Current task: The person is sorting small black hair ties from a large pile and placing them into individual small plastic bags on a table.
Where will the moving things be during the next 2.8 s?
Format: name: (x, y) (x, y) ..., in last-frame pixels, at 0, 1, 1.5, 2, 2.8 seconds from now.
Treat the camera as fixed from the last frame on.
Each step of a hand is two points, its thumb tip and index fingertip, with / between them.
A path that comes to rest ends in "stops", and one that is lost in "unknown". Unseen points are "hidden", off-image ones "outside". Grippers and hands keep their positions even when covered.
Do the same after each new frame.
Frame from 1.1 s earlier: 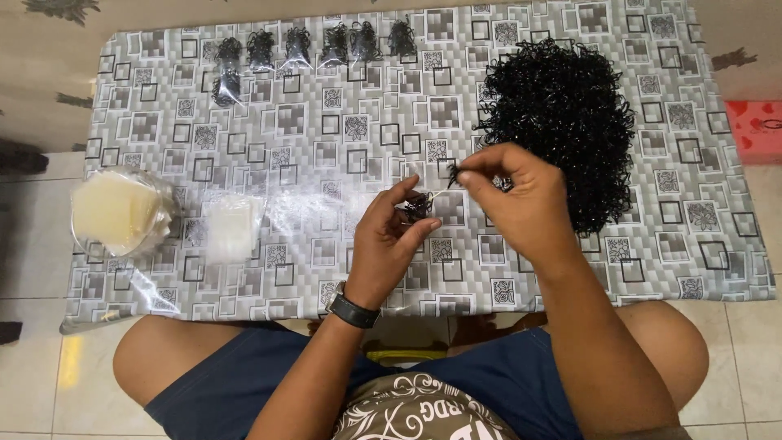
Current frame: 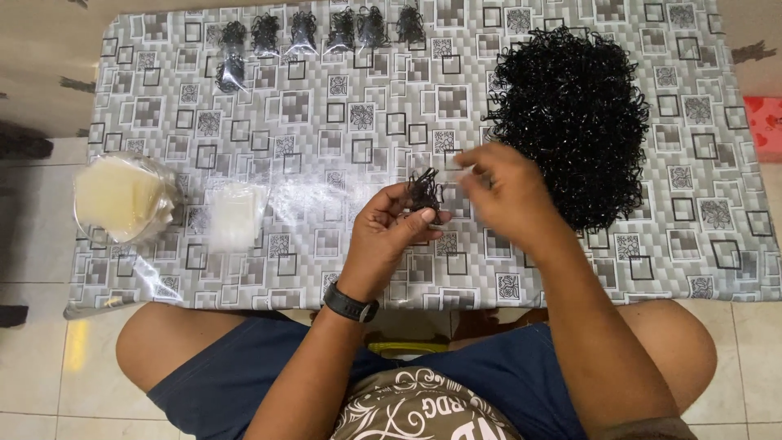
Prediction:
small bunch of black hair ties: (423, 193) (432, 203) (440, 207) (441, 201) (373, 155)
left hand: (432, 211)/(423, 186) (443, 222)/(436, 185) (452, 227)/(445, 189) (448, 226)/(440, 187) (379, 166)/(375, 148)
right hand: (467, 180)/(455, 166) (505, 159)/(504, 146) (467, 188)/(456, 191) (476, 176)/(459, 176) (417, 223)/(415, 184)

